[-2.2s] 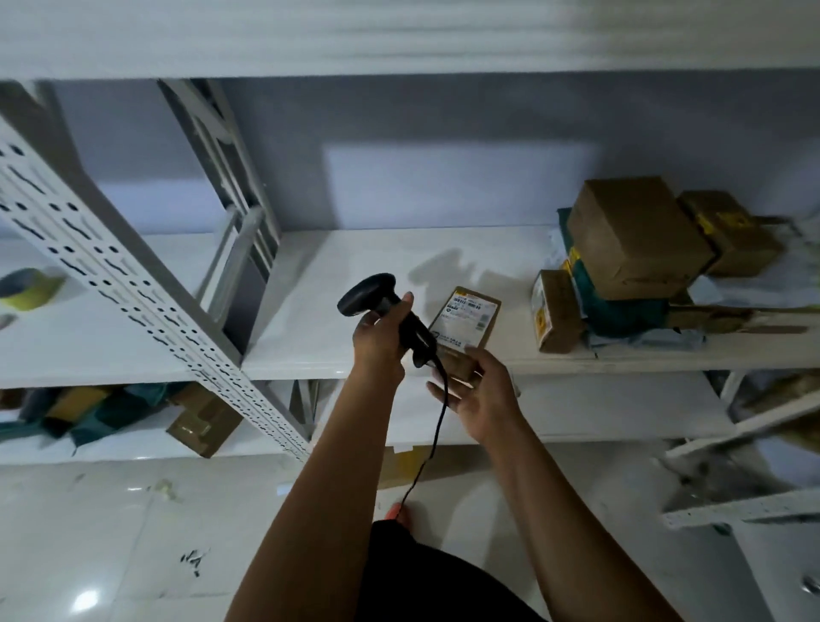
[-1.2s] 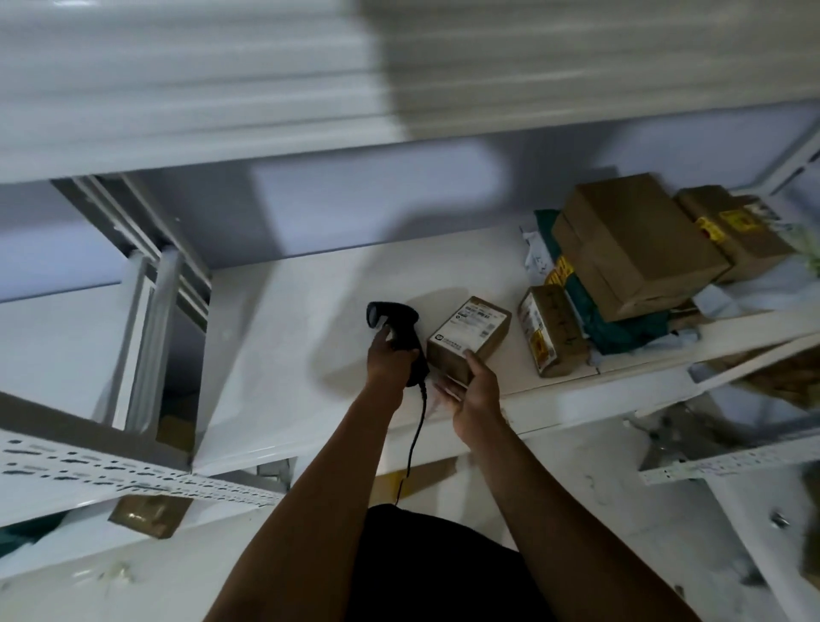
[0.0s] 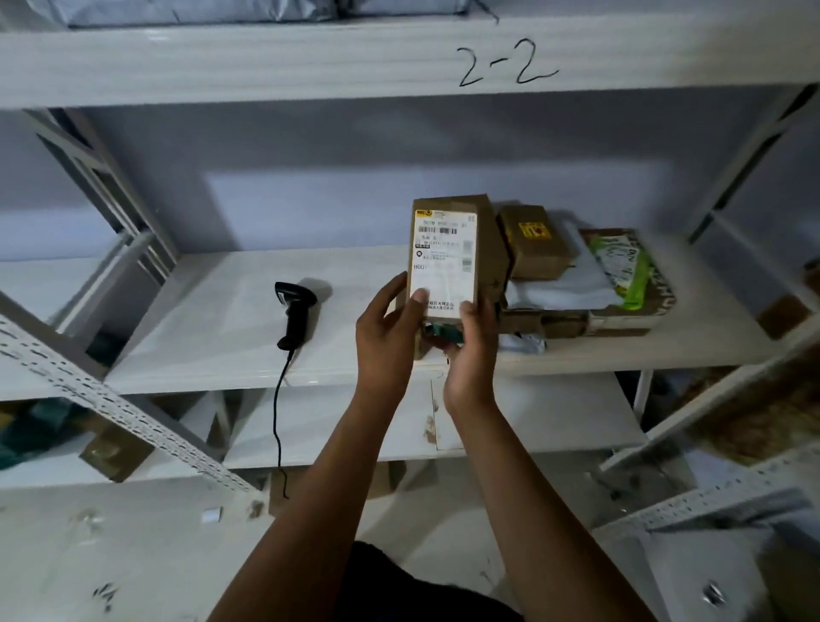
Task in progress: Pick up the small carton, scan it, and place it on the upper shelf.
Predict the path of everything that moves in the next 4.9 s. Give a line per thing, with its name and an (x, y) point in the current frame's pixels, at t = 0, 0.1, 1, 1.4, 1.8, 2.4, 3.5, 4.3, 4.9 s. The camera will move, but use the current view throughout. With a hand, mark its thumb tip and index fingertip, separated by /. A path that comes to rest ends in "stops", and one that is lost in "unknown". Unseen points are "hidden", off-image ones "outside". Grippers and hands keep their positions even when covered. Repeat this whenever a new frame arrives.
small carton with white label: (445, 263) (458, 263) (509, 98) outside outside outside outside stops
small carton with yellow-red fragile sticker: (408, 321) (408, 321) (408, 321) (408, 321) (408, 321) (408, 321) hidden (372, 296) (344, 261)
left hand: (417, 294)/(412, 276) (427, 289)/(423, 269) (477, 180)/(427, 114) outside outside outside (442, 283)/(420, 240) (365, 310)/(358, 310) (307, 287)/(315, 265)
right hand: (462, 304)/(465, 282) (475, 303)/(485, 281) (533, 180)/(579, 113) outside outside outside (449, 248)/(485, 214) (372, 307)/(372, 303) (323, 271)/(346, 270)

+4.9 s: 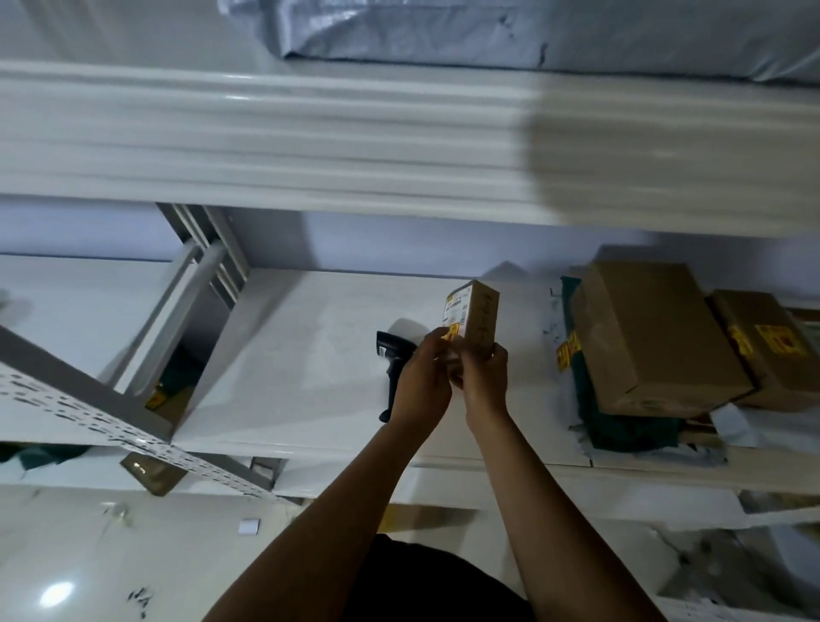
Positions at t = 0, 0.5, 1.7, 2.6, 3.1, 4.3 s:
black corded barcode scanner: (396, 365) (400, 361) (471, 446) outside outside outside
small carton with yellow-red fragile sticker: (470, 321) (475, 349) (535, 437) (622, 615) outside (573, 578)
left hand: (436, 363)/(447, 335) (424, 392)/(390, 361) (495, 436)/(481, 452) outside outside outside
right hand: (455, 342)/(478, 338) (460, 369)/(479, 364) (525, 483)/(536, 466) outside outside outside/(593, 611)

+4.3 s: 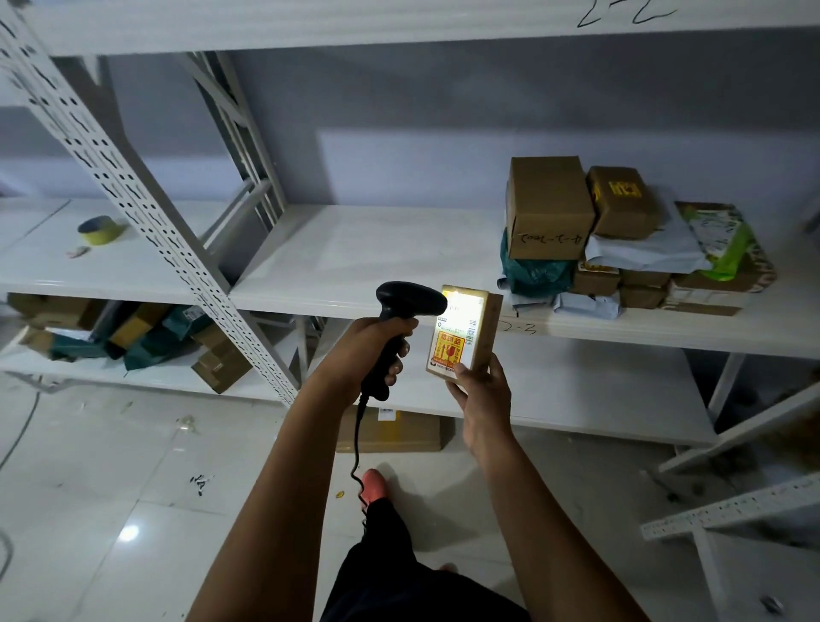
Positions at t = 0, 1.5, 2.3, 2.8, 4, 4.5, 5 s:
black corded barcode scanner: (396, 328) (415, 290) (375, 257) (383, 256) stops
small carton with yellow-red fragile sticker: (464, 333) (476, 317) (420, 264) (430, 248) hidden outside outside
left hand: (413, 322)/(413, 334) (432, 282)/(423, 296) (385, 266)/(376, 256) (408, 235)/(408, 234) unknown
right hand: (456, 367)/(473, 349) (469, 342)/(484, 325) (418, 267)/(417, 273) (430, 257)/(429, 262) unknown

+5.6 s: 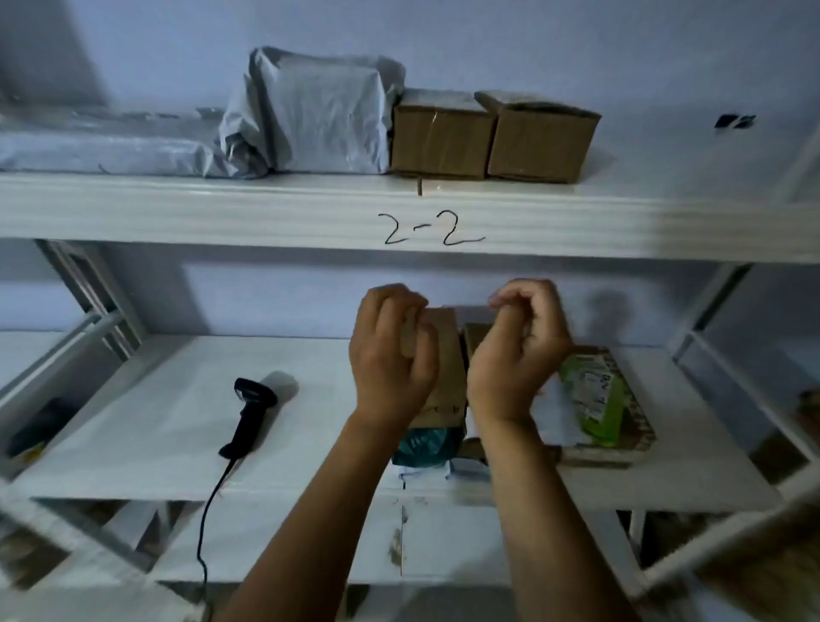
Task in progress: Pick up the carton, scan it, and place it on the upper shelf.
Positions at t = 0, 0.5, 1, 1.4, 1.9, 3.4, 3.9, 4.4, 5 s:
black corded barcode scanner: (250, 417) (250, 417) (250, 417) (250, 417) (250, 417) (250, 417) (258, 409) (250, 394) (242, 334)
larger brown carton: (439, 365) (421, 354) (415, 355) (377, 344) (280, 340) (292, 359) (314, 387) stops
left hand: (414, 311)/(414, 299) (397, 364)/(395, 390) (393, 371)/(392, 389) (345, 359)/(355, 370) (237, 377)/(271, 376) (249, 362)/(267, 372) (250, 440)/(241, 425) (248, 396)/(251, 403) (239, 333)/(237, 344)
right hand: (515, 297)/(499, 288) (412, 390)/(430, 372) (405, 383)/(440, 362) (387, 356)/(397, 347) (297, 365)/(313, 354) (286, 381)/(318, 369) (309, 401)/(324, 395) stops

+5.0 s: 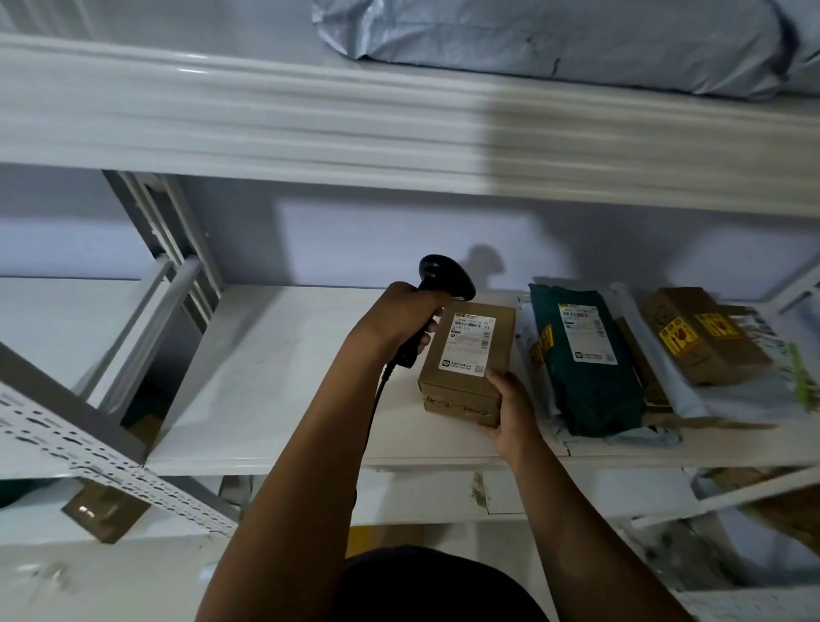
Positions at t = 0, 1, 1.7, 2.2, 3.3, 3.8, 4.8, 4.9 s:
black corded barcode scanner: (429, 300) (410, 290) (393, 292) (388, 298) (394, 312) (403, 313) (414, 330) (414, 332)
larger brown carton: (468, 359) (453, 348) (452, 349) (452, 350) (447, 350) (462, 355) stops
left hand: (445, 302)/(443, 315) (424, 291)/(421, 308) (411, 290)/(406, 307) (404, 294)/(402, 310) (412, 311)/(409, 326) (420, 309)/(415, 325) (429, 329)/(429, 341) (428, 331)/(427, 342)
right hand: (483, 370)/(484, 369) (463, 366)/(480, 353) (462, 367)/(474, 355) (464, 370)/(477, 356) (452, 385)/(481, 357) (473, 384)/(488, 364) stops

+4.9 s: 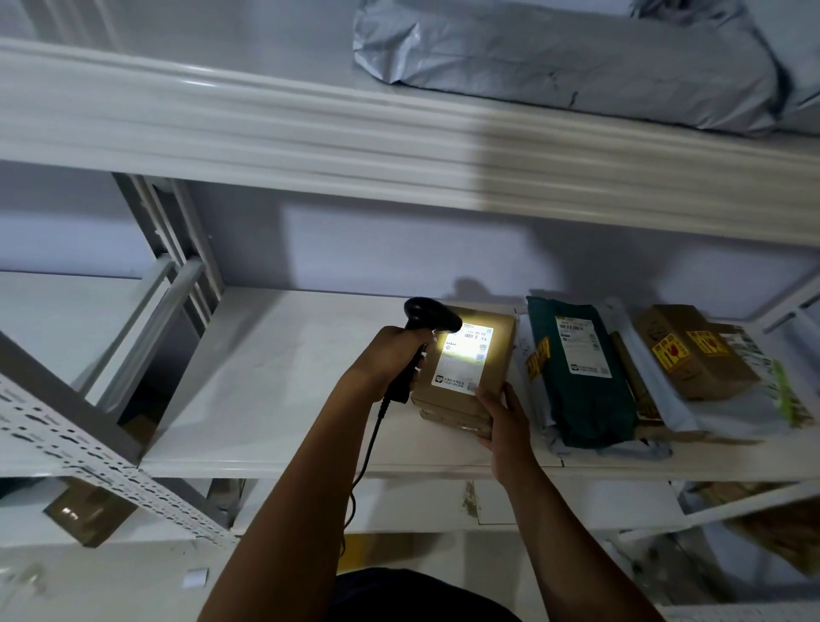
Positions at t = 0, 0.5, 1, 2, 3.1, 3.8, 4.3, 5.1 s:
black corded barcode scanner: (416, 340) (418, 344) (391, 365) (396, 388) stops
larger brown carton: (464, 367) (464, 367) (476, 376) (511, 364) (739, 402) outside outside outside
left hand: (430, 340)/(430, 351) (430, 343)/(432, 356) (402, 372)/(397, 367) (481, 363)/(453, 352) (731, 454)/(691, 403) outside outside outside
right hand: (473, 388)/(490, 376) (475, 389)/(492, 376) (488, 396)/(490, 387) (535, 394)/(533, 380) (782, 456)/(737, 413) outside outside outside

